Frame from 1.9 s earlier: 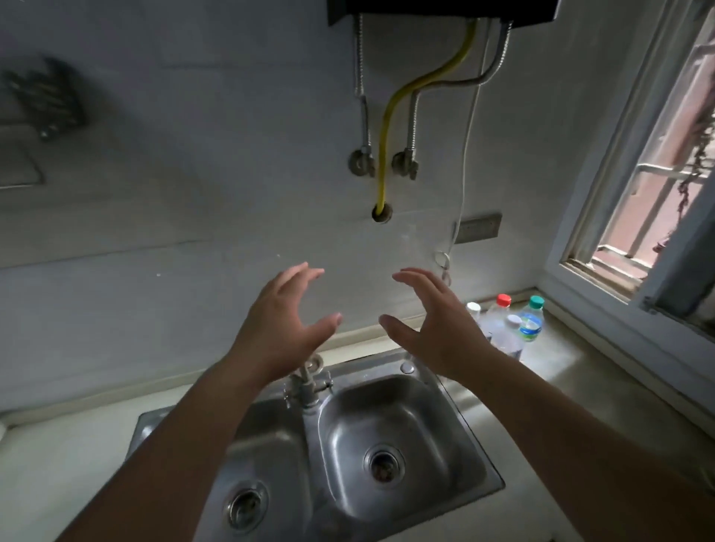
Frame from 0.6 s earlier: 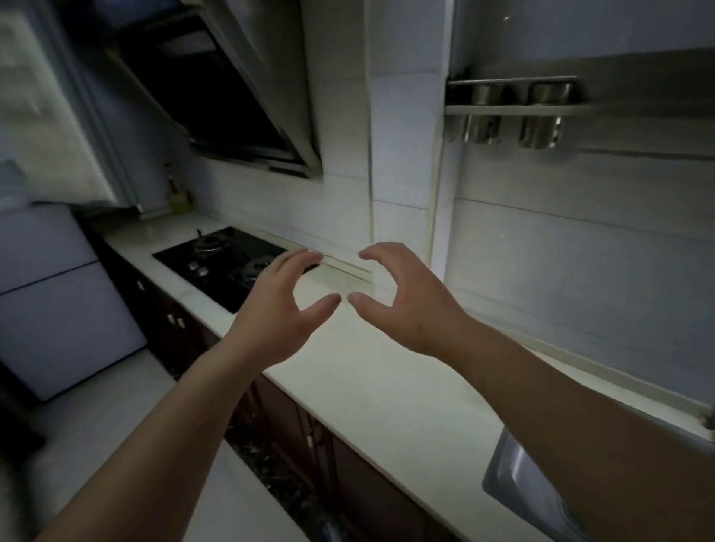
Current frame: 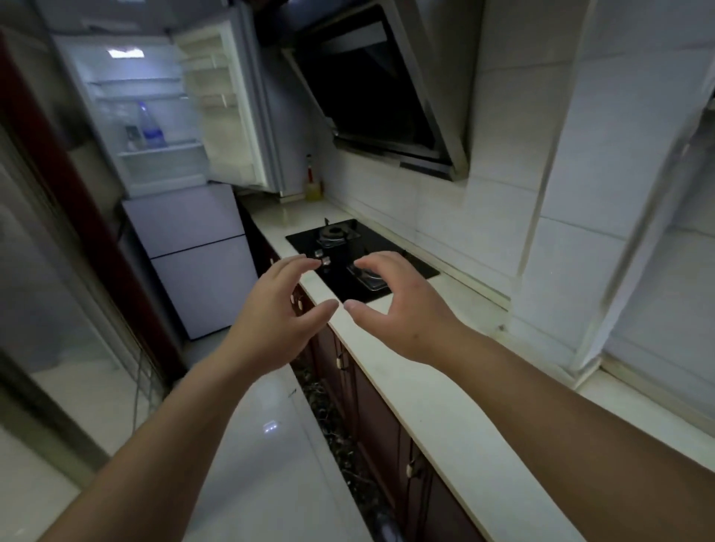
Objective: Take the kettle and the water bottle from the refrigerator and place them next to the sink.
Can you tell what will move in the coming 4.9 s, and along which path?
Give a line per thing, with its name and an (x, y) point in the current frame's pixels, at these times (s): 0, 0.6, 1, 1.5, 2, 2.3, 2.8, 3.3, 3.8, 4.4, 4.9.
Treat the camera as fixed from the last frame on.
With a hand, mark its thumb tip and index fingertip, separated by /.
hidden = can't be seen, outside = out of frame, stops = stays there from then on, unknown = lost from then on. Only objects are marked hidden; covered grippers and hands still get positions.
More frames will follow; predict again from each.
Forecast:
left hand: (335, 299)/(324, 256) (324, 233)/(311, 207) (269, 217)/(251, 194) (172, 219)/(155, 200) (138, 205)/(126, 189) (157, 201)/(147, 186) (172, 170)/(162, 158) (163, 160)/(152, 149) (138, 154)/(129, 145) (133, 149)/(124, 141) (141, 142)/(133, 136)
right hand: (344, 300)/(350, 258) (333, 227)/(333, 204) (278, 215)/(276, 197) (185, 216)/(186, 199) (163, 200)/(164, 185) (174, 193)/(175, 182) (185, 167)/(185, 159) (177, 158)/(176, 151) (149, 155)/(149, 148) (140, 146)/(141, 139) (144, 139)/(146, 132)

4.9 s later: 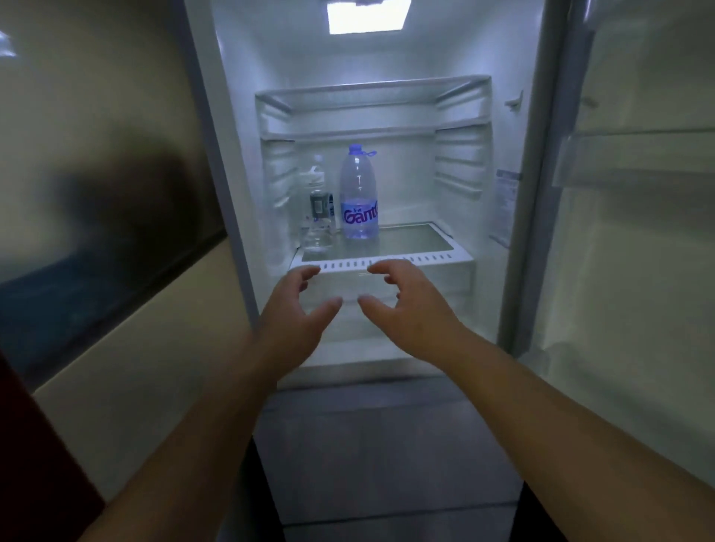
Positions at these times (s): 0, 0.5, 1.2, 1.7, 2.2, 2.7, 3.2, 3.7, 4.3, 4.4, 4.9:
clear kettle jug with white loop lid: (316, 215) (316, 215) (313, 214) (314, 214) (307, 217) (311, 223) (306, 229) (305, 223) (316, 221) (318, 224) (307, 224)
small water bottle with green label: (323, 198) (323, 198) (323, 198) (323, 198) (323, 198) (323, 198) (315, 194) (315, 198) (344, 202) (350, 204) (362, 199)
left hand: (340, 296)/(320, 266) (334, 234)/(308, 217) (335, 225)/(300, 224) (338, 223)/(303, 219) (335, 226)/(302, 215) (339, 232)/(309, 212) (342, 233)/(302, 215) (334, 233)/(306, 209) (347, 230)/(315, 209) (351, 230)/(312, 209) (342, 235)/(294, 214)
right hand: (357, 295)/(366, 262) (358, 234)/(364, 212) (353, 221)/(360, 204) (353, 223)/(359, 207) (335, 215)/(340, 205) (314, 212)/(323, 193) (312, 206)/(322, 181) (312, 210)/(325, 182) (331, 220)/(356, 181) (336, 221)/(362, 180) (348, 230)/(380, 176)

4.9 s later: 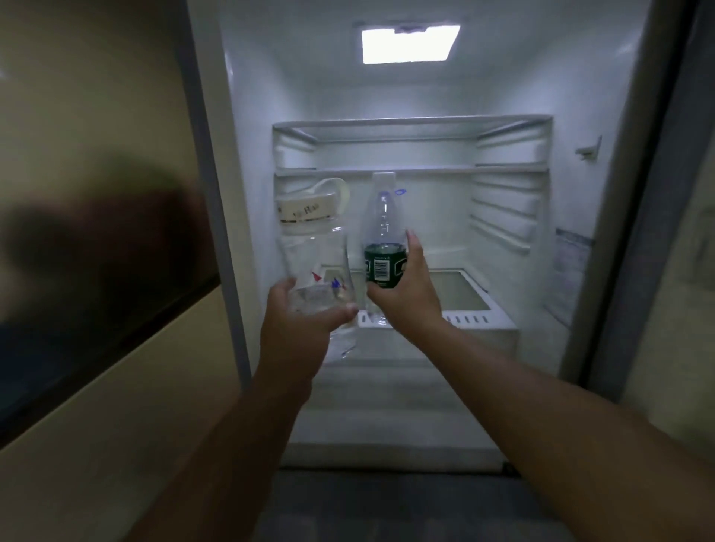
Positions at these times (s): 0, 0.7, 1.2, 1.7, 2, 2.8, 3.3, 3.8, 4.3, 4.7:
clear kettle jug with white loop lid: (318, 277) (325, 308) (403, 350) (571, 460) outside hidden hidden hidden hidden hidden
small water bottle with green label: (385, 253) (429, 285) (575, 366) outside hidden hidden hidden hidden hidden hidden
left hand: (357, 304)/(301, 269) (364, 353)/(314, 299) (452, 426)/(393, 333) outside/(554, 440) outside/(706, 541) unknown
right hand: (366, 288)/(409, 227) (398, 336)/(463, 257) (515, 441)/(623, 330) outside unknown

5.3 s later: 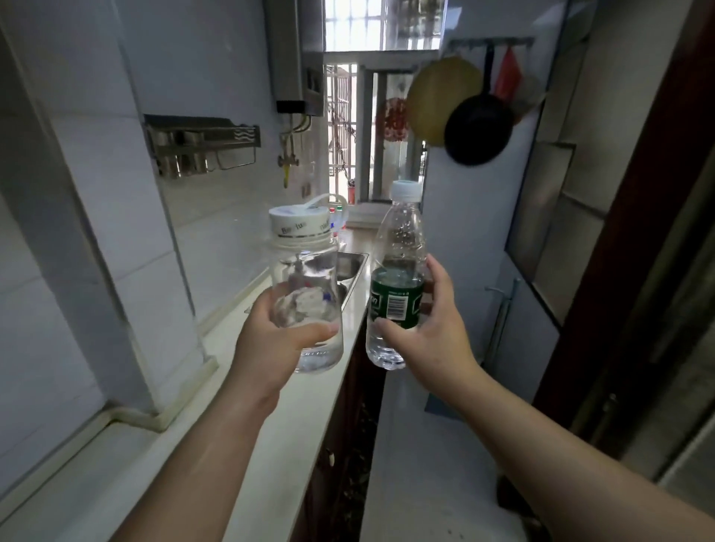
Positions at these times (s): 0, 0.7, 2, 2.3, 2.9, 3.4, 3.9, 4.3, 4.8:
clear kettle jug with white loop lid: (305, 288) (425, 224) (397, 189) (400, 190) (409, 183) (386, 189) (363, 191) (355, 199) (357, 215)
small water bottle with green label: (398, 278) (479, 219) (427, 183) (427, 183) (426, 182) (404, 187) (382, 185) (371, 195) (364, 212)
left hand: (336, 337)/(306, 291) (448, 251)/(419, 221) (410, 198)/(392, 190) (410, 201)/(394, 189) (419, 195)/(405, 186) (395, 197)/(383, 191) (372, 200)/(361, 194) (364, 204)/(351, 203) (365, 222)/(351, 215)
right hand: (375, 322)/(423, 253) (465, 242)/(494, 202) (419, 196)/(435, 174) (420, 197)/(432, 177) (422, 191)/(430, 176) (401, 197)/(404, 183) (379, 194)/(383, 181) (369, 203)/(373, 192) (362, 219)/(366, 211)

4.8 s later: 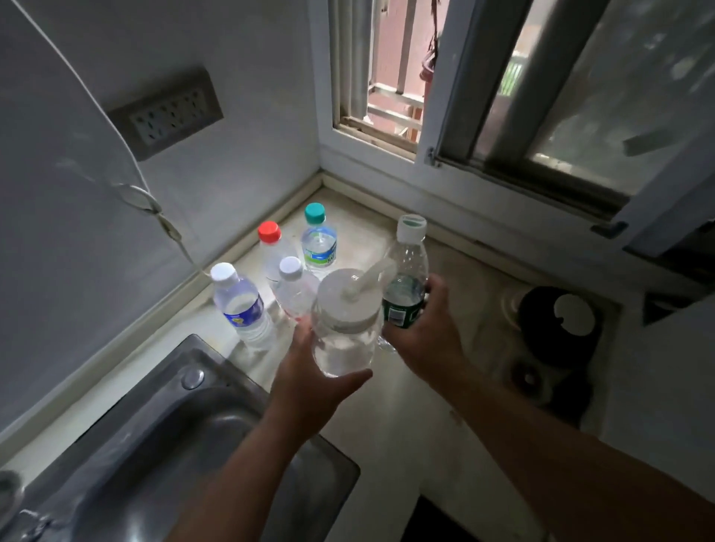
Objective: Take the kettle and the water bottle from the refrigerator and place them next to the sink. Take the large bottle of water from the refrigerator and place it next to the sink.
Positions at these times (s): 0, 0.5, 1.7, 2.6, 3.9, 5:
clear kettle jug with white loop lid: (346, 326) (328, 336) (272, 347) (264, 373) (264, 373) hidden
small water bottle with green label: (402, 285) (367, 270) (344, 273) (341, 284) (341, 284) hidden
left hand: (371, 374)/(321, 310) (360, 365)/(314, 331) (311, 371)/(263, 344) (231, 455)/(193, 378) unknown
right hand: (378, 324)/(415, 279) (351, 296)/(380, 263) (339, 307)/(359, 263) (314, 377)/(326, 325) unknown

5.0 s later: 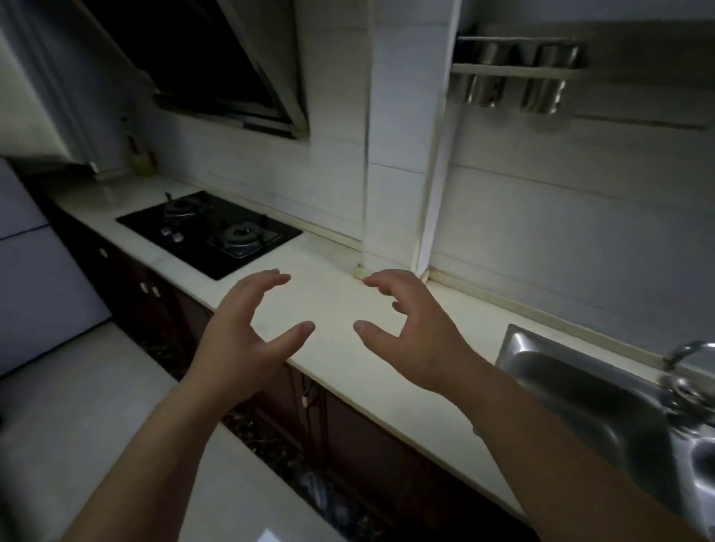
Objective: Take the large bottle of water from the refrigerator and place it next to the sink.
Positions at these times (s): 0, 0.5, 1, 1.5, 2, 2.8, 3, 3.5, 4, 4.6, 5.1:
left hand: (313, 327)/(296, 276) (136, 306)/(105, 254) (124, 248)/(88, 209) (100, 208)/(60, 176) outside outside outside outside outside outside outside
right hand: (356, 324)/(359, 280) (172, 295)/(174, 253) (156, 235)/(148, 201) (137, 201)/(125, 174) (11, 210)/outside outside outside outside outside outside outside

